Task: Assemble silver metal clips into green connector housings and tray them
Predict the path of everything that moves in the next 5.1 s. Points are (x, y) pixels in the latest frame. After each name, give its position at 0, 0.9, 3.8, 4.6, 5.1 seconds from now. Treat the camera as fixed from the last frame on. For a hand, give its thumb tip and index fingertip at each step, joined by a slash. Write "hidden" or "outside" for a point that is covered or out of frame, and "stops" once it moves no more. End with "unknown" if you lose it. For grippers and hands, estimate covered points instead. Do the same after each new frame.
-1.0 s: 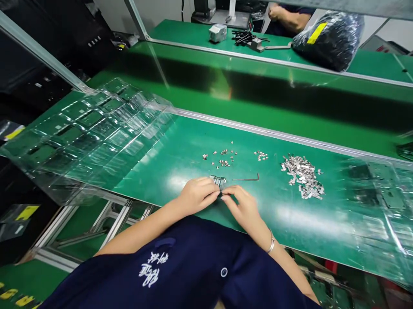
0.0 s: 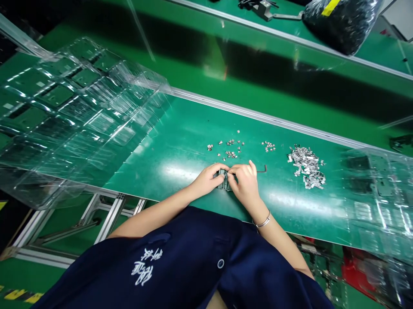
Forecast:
green connector housing: (225, 180) (224, 181) hidden (343, 123) (343, 123)
green connector housing: hidden hidden outside (225, 187) (224, 192)
left hand: (223, 176)/(230, 172) (226, 172)/(229, 172) outside (222, 187)/(228, 166) (214, 170)/(220, 164)
right hand: (230, 174)/(229, 175) (229, 175)/(228, 177) (224, 189)/(224, 184) (240, 179)/(232, 163) (242, 149)/(239, 149)

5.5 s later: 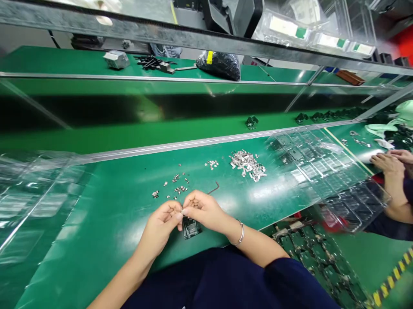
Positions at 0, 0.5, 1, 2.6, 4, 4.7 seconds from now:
green connector housing: (191, 227) (191, 227) (191, 227) (191, 227) (193, 218) (191, 222)
left hand: (183, 212)/(180, 213) (175, 232)/(177, 234) (178, 234)/(180, 237) unknown
right hand: (179, 214)/(184, 208) (178, 237)/(179, 228) (181, 240)/(182, 239) (242, 125)/(242, 125) (194, 228)/(196, 233) (191, 218)/(190, 222)

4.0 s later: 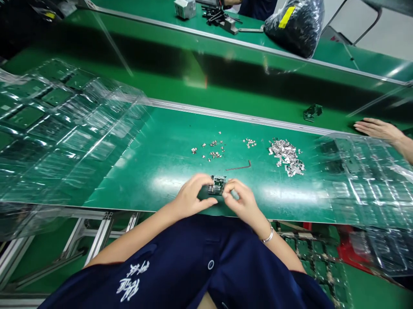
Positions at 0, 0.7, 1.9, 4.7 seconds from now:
green connector housing: (217, 185) (214, 188) (201, 182) hidden
left hand: (216, 199)/(215, 184) (214, 193)/(219, 178) (212, 181)/(214, 175) unknown
right hand: (225, 192)/(226, 197) (222, 184)/(220, 186) (217, 181)/(214, 183) (404, 191)/(410, 193)

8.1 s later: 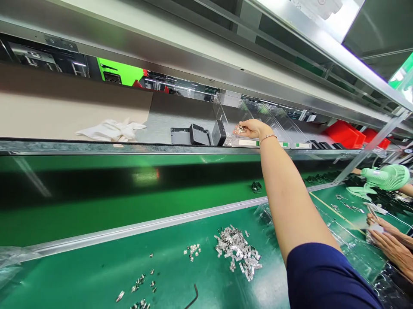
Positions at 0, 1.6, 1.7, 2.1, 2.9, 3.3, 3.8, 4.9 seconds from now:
clear plastic bin of metal clips: (237, 124) (242, 117) (246, 115) (270, 124) (353, 219) (350, 225) (345, 238) (349, 217)
right hand: (239, 124)/(238, 124) (254, 147)/(250, 143) (258, 142)/(253, 138) (330, 167)/(314, 164) (356, 238)/(355, 240) (378, 286)/(372, 285) (347, 274)/(330, 264) (352, 218)/(357, 223)

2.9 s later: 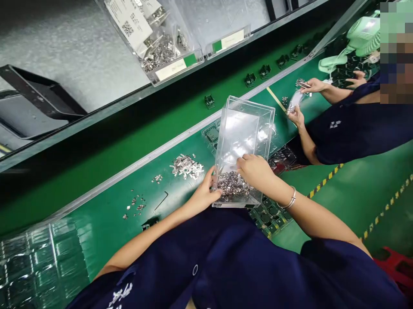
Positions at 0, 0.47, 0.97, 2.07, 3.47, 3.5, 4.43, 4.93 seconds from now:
clear plastic bin of metal clips: (242, 154) (246, 152) (245, 156) (255, 141) (243, 136) (242, 137) hidden hidden
handful of silver metal clips: hidden hidden hidden (255, 153) (292, 109) (291, 108) (289, 103) (288, 101)
left hand: (221, 190)/(215, 166) (230, 187)/(221, 165) (231, 180)/(223, 164) (242, 165)/(233, 150) (233, 147)/(224, 140) (232, 147)/(224, 141) unknown
right hand: (239, 166)/(239, 166) (241, 183)/(241, 181) (229, 181)/(223, 178) (255, 143)/(255, 147) (297, 105)/(300, 103) (297, 104)/(300, 102) unknown

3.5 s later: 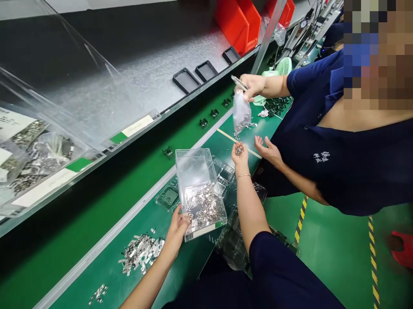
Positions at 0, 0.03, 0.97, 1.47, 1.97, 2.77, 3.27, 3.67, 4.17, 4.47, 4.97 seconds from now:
clear plastic bin of metal clips: (199, 193) (200, 193) hidden hidden (209, 191) (214, 198) (212, 193) (197, 204) (172, 244) (158, 247) (147, 249)
handful of silver metal clips: (239, 149) (238, 148) (237, 141) stops

